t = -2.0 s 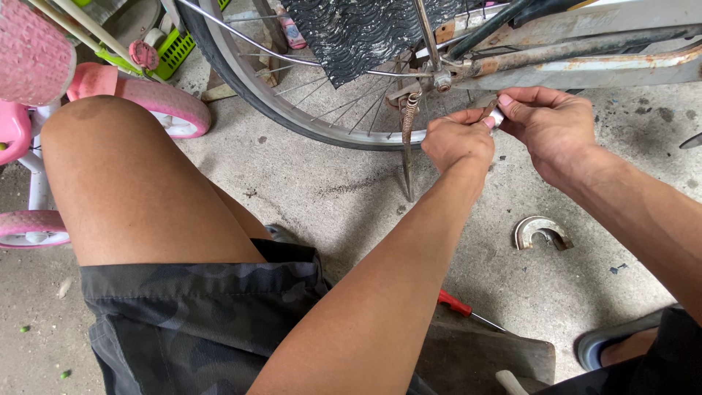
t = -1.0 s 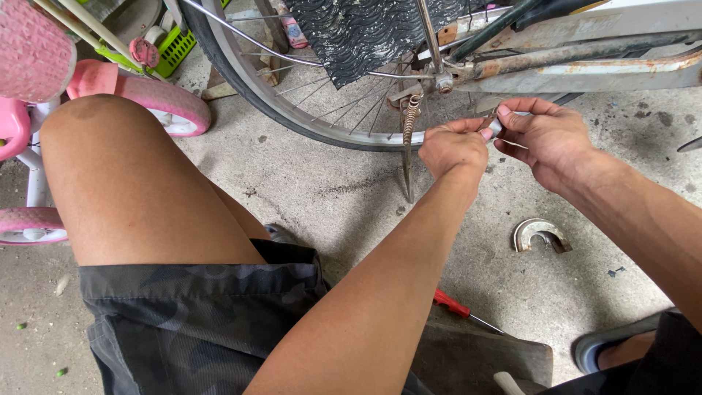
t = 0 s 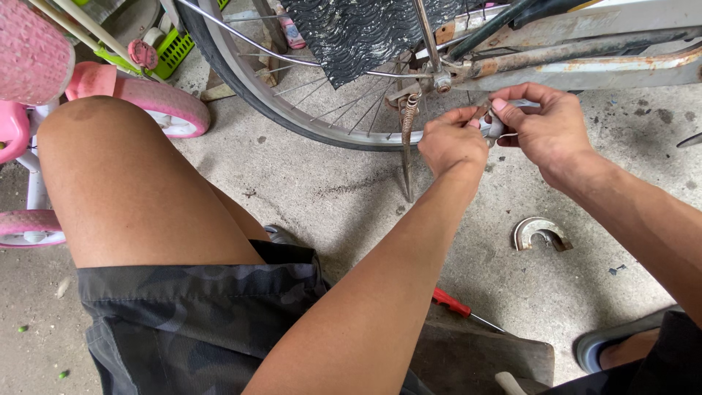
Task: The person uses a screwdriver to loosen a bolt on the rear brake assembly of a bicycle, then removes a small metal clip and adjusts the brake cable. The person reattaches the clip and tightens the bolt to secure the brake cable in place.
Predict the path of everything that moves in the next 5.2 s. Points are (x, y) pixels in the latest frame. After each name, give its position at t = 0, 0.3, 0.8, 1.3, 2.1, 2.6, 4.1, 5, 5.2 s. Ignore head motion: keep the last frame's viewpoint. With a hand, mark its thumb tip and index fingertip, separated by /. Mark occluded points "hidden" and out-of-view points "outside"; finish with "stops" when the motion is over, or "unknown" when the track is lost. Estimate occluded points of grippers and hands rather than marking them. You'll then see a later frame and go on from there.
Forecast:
small rusty metal clip: (491, 122) (489, 122) (518, 80) (528, 60) (503, 65) (500, 73) (506, 72) hidden hidden
left hand: (476, 121)/(475, 112) (472, 113)/(472, 104) (465, 109)/(461, 102) (475, 97)/(482, 76) (490, 93)/(477, 74) (492, 95)/(481, 52) (493, 74)/(478, 76) (494, 95)/(485, 92) (513, 99)/(491, 90)
right hand: (496, 104)/(492, 102) (491, 103)/(486, 95) (526, 56)/(522, 51) (543, 32)/(542, 28) (511, 45)/(511, 35) (506, 52)/(507, 39) (507, 51)/(511, 48) (505, 104)/(497, 104) (500, 110)/(494, 101)

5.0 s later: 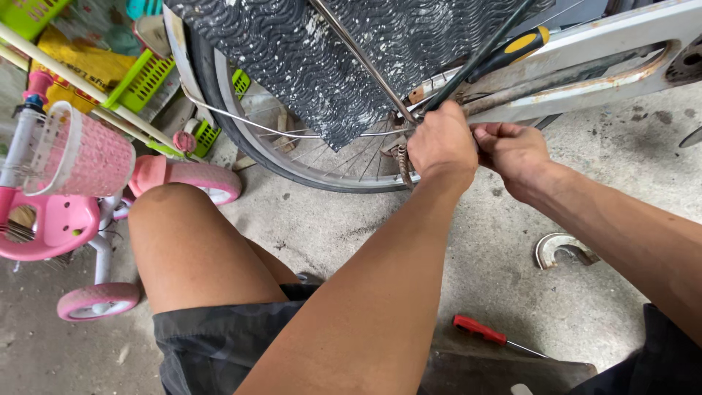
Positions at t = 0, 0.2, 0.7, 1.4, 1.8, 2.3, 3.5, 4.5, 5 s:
left hand: (460, 123)/(454, 122) (475, 124)/(457, 120) (466, 103)/(452, 123) (484, 113)/(456, 115) (477, 97)/(454, 114) (467, 99)/(458, 121) (457, 102)/(451, 121) (476, 130)/(453, 121) (482, 131)/(451, 121)
right hand: (476, 127)/(470, 128) (473, 133)/(467, 126) (475, 137)/(465, 131) (495, 99)/(485, 114) (474, 104)/(475, 99) (470, 104)/(468, 93) (463, 106)/(459, 97) (471, 101)/(470, 98) (505, 99)/(489, 103)

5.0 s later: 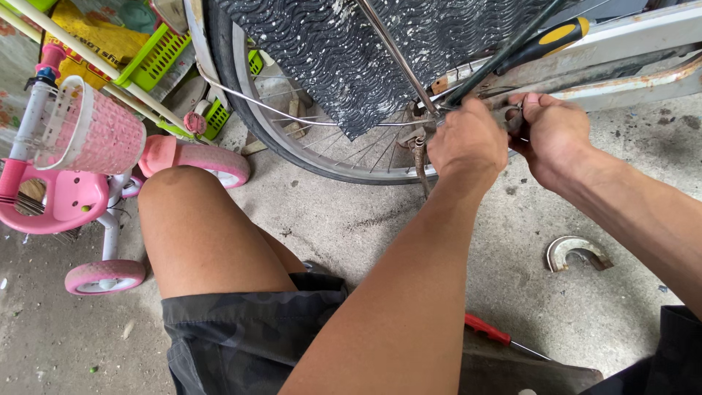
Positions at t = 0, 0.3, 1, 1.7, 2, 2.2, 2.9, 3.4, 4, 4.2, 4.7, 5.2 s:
small rusty metal clip: (512, 117) (502, 151) hidden hidden (514, 158) (517, 156) hidden hidden (514, 147) (505, 139) hidden hidden
left hand: (503, 129)/(471, 116) (483, 129)/(470, 119) (501, 139)/(468, 102) (506, 139)/(471, 113) (515, 150)/(466, 110) (515, 141)/(469, 104) (516, 143)/(464, 102) (507, 144)/(463, 99) (514, 138)/(474, 114) (508, 134)/(472, 107) (500, 117)/(479, 109) (507, 127)/(481, 111)
right hand: (530, 95)/(512, 99) (500, 130)/(488, 138) (500, 137)/(492, 141) (500, 141)/(492, 143) (511, 149)/(501, 150) (511, 144)/(501, 142) (510, 141)/(497, 139) (509, 148)/(505, 142) (509, 141)/(504, 140) (510, 137)/(512, 136) (500, 143)/(499, 133) (491, 156)/(492, 141)

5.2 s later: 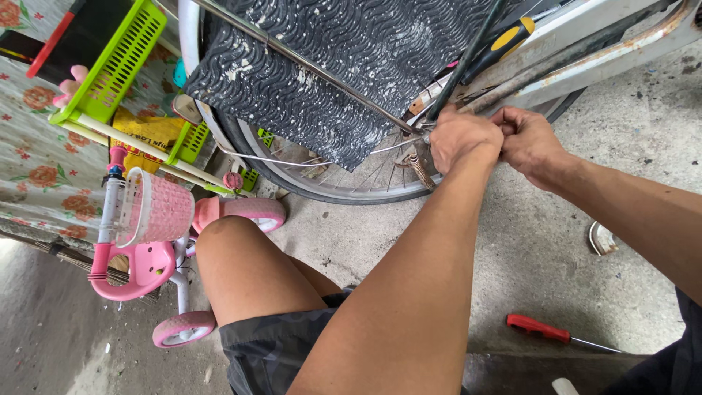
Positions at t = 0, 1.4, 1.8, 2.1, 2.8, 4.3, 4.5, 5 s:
left hand: (483, 121)/(460, 110) (467, 102)/(464, 110) (464, 108)/(455, 113) (471, 107)/(460, 112) (467, 107)/(463, 111) (466, 103)/(461, 125) (467, 102)/(455, 122) (474, 105)/(466, 126)
right hand: (485, 147)/(483, 133) (482, 139)/(478, 130) (481, 160)/(482, 142) (490, 150)/(486, 144) (488, 145)/(482, 141) (480, 144)/(479, 131) (478, 142)/(479, 132) (470, 147)/(474, 136)

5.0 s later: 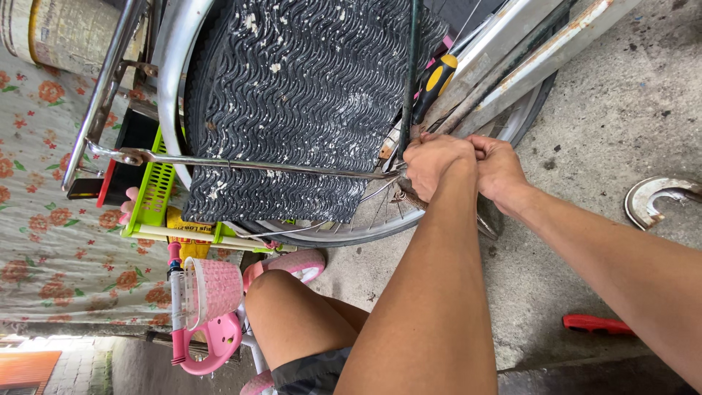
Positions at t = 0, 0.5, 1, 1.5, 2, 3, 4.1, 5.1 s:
left hand: (433, 134)/(434, 151) (431, 134)/(430, 149) (435, 132)/(433, 147) (442, 134)/(434, 150) (429, 131)/(429, 137) (444, 142)/(434, 143) (449, 150)/(437, 162) (448, 135)/(422, 137)
right hand: (448, 166)/(450, 154) (449, 164)/(450, 154) (450, 161)/(449, 149) (451, 161)/(453, 155) (449, 159)/(451, 151) (449, 161)/(452, 154) (463, 145)/(454, 147) (441, 123)/(454, 122)

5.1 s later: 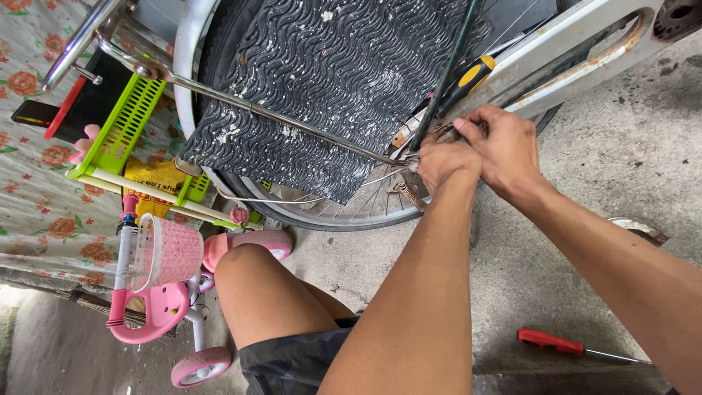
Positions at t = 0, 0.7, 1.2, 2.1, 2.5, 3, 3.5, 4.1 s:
left hand: (462, 138)/(433, 137) (449, 134)/(441, 144) (449, 128)/(443, 135) (457, 134)/(440, 129) (459, 133)/(439, 127) (468, 144)/(439, 133) (462, 150)/(434, 134) (464, 150)/(436, 131)
right hand: (459, 124)/(470, 126) (450, 138)/(450, 133) (449, 136)/(452, 130) (452, 134)/(450, 127) (452, 135)/(457, 123) (477, 126)/(482, 121) (475, 176)/(488, 179) (479, 169)/(478, 167)

